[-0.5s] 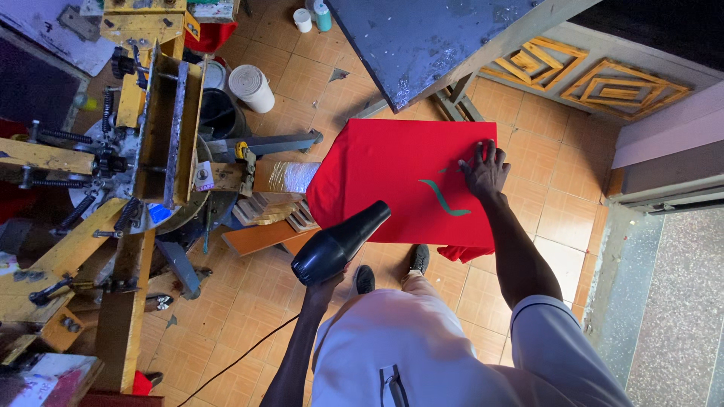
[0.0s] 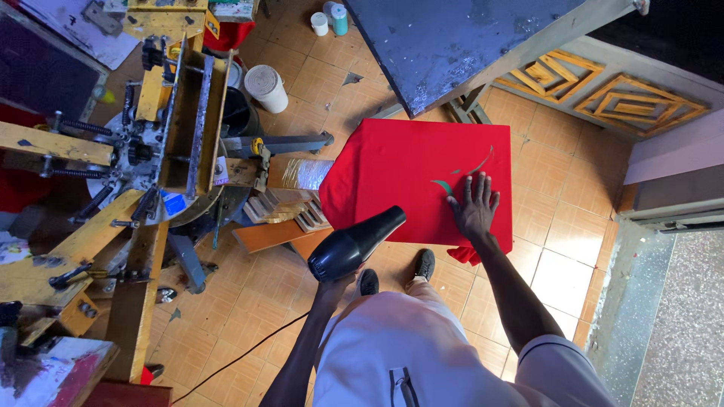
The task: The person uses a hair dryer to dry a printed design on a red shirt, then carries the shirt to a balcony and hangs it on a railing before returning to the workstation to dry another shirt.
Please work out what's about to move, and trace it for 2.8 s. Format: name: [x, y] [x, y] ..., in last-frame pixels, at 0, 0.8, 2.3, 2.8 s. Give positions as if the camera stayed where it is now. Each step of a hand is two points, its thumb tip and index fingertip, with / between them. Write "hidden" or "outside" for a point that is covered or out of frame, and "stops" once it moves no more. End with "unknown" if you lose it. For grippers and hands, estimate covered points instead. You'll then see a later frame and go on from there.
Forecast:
black hair dryer: [352, 246] [348, 257] outside outside
left hand: [359, 277]/[359, 267] [358, 290]/[359, 284] outside outside
right hand: [448, 195]/[468, 176] [418, 236]/[439, 213] outside outside

